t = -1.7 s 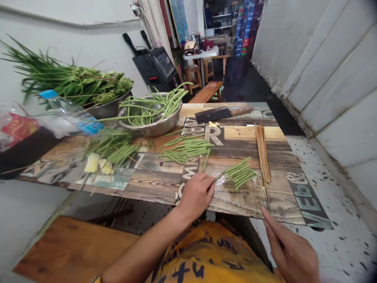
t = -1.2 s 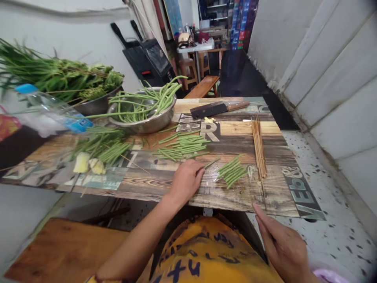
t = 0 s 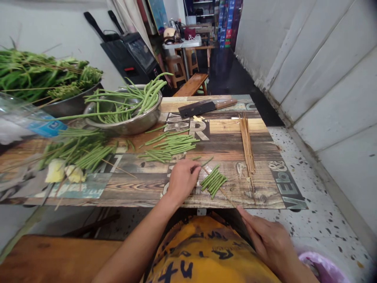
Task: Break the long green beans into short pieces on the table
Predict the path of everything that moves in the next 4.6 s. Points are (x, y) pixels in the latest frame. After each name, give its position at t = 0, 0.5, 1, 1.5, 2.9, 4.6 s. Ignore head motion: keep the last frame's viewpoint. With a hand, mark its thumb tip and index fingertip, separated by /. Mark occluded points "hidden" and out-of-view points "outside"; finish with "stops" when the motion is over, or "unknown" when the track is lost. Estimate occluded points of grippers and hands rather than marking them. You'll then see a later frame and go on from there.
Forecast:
bamboo skewer loaded with green bean pieces: (215, 183) (215, 183) (215, 183) (213, 181) (210, 174) (165, 174)
left hand: (199, 167)/(202, 168) (199, 168)/(202, 169) (199, 168)/(203, 170) (199, 167)/(203, 171) (202, 188)/(205, 173) (160, 178)/(162, 157)
right hand: (250, 224)/(237, 208) (250, 225)/(236, 207) (248, 225)/(235, 208) (247, 221)/(233, 206) (240, 211)/(231, 196) (202, 222)/(190, 204)

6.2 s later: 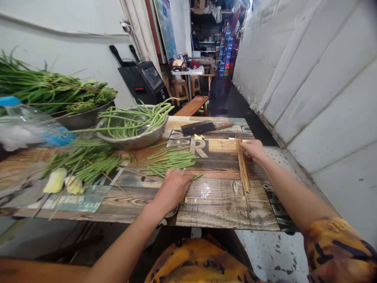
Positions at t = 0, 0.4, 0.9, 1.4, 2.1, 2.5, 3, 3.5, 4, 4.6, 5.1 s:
thin bamboo skewer: hidden (241, 184) (215, 209) (211, 202) (211, 201) (210, 202) (208, 201) (205, 201) (199, 182) (206, 193) (221, 208)
short green bean piece: (196, 178) (201, 181) (202, 181) (201, 181) (201, 180) (201, 180) (200, 179) (200, 179) (202, 178) stops
left hand: (191, 181)/(195, 182) (198, 186)/(199, 185) (197, 183)/(198, 186) (195, 182)/(196, 185) (195, 182)/(196, 186) (195, 182)/(196, 186) (196, 181)/(197, 187) (195, 181)/(196, 187) (197, 183)/(198, 187) stops

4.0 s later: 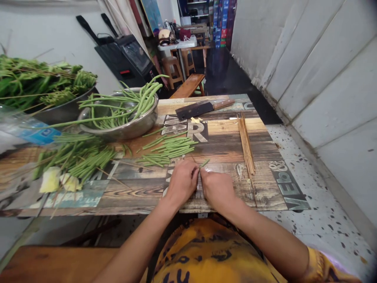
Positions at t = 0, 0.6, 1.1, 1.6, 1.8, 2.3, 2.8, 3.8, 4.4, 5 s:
thin bamboo skewer: (200, 168) (209, 179) (225, 193) (219, 192) (218, 191) (218, 190) (216, 190) (216, 177) (216, 183) (228, 191)
short green bean piece: (203, 164) (205, 167) (204, 166) (205, 166) (205, 166) (205, 165) (205, 165) (215, 172) (218, 182) (234, 193)
left hand: (197, 170)/(199, 174) (199, 170)/(201, 173) (199, 169)/(201, 171) (196, 169)/(200, 169) (197, 169)/(200, 169) (198, 169)/(201, 170) (199, 168)/(201, 173) (203, 170)/(205, 172) (175, 160)/(177, 161) (197, 174)/(199, 171)
right hand: (206, 179)/(204, 174) (222, 197)/(213, 184) (254, 229)/(240, 212) (246, 223)/(234, 206) (244, 222)/(233, 205) (244, 221)/(232, 205) (241, 219)/(227, 204) (225, 187)/(217, 181) (231, 201)/(223, 193) (251, 220)/(242, 207)

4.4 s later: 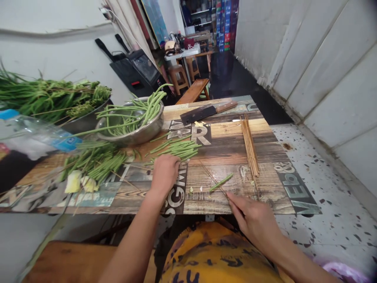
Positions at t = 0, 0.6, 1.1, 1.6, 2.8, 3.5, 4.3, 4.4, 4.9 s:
thin bamboo skewer: (219, 185) (231, 193) (234, 189) (226, 193) (225, 194) (225, 193) (212, 172) (212, 171) (212, 175)
short green bean piece: (221, 183) (237, 195) (241, 192) (235, 198) (234, 201) (232, 198) (212, 168) stops
left hand: (179, 162)/(181, 163) (200, 176)/(202, 173) (205, 173)/(208, 174) (203, 172)/(206, 174) (203, 171)/(207, 176) (205, 170)/(208, 176) (205, 168)/(209, 173) (202, 167)/(208, 169) (207, 175)/(208, 174)
right hand: (234, 203)/(226, 194) (255, 223)/(245, 209) (256, 220)/(248, 204) (253, 226)/(243, 211) (253, 229)/(242, 213) (253, 225)/(238, 209) (223, 186)/(218, 179) (223, 185)/(217, 178) (219, 187)/(215, 183)

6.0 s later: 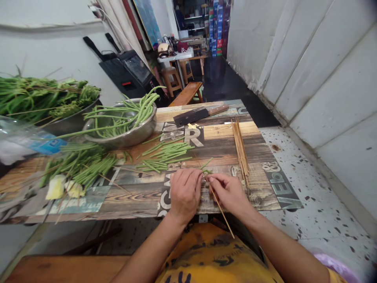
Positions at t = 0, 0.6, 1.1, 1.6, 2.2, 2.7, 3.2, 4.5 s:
thin bamboo skewer: (220, 207) (223, 206) (221, 201) (206, 180) (219, 168) (218, 165) (214, 161) (219, 194)
short green bean piece: (206, 171) (206, 172) (203, 174) (198, 175) (215, 160) (216, 161) (214, 163) (223, 200)
left hand: (201, 177)/(202, 173) (204, 176)/(206, 175) (201, 179)/(206, 174) (202, 188)/(206, 194) (211, 182)/(214, 178) (147, 160)/(150, 159) (148, 168)/(154, 167) (198, 175)/(200, 175)
right hand: (209, 178)/(206, 187) (208, 178)/(210, 188) (206, 180)/(205, 189) (209, 182)/(209, 190) (221, 172)/(218, 174) (221, 175)/(220, 174) (220, 175)/(218, 174) (239, 217)/(230, 204)

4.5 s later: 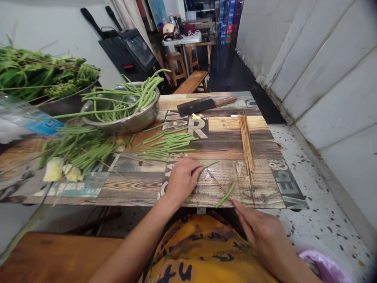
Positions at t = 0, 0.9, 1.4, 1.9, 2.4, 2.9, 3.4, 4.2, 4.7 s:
thin bamboo skewer: (222, 189) (221, 188) (221, 188) (222, 187) (222, 187) (222, 188) (221, 187) (220, 185) (208, 168)
short green bean piece: (226, 195) (226, 195) (226, 193) (227, 194) (226, 195) (226, 195) (226, 194) (223, 190) (210, 170)
right hand: (242, 214)/(233, 200) (243, 215)/(233, 200) (242, 213)/(231, 200) (244, 215)/(233, 201) (243, 216)/(233, 201) (242, 215)/(232, 200) (243, 214)/(230, 200) (238, 206)/(228, 195) (220, 183)/(216, 180)

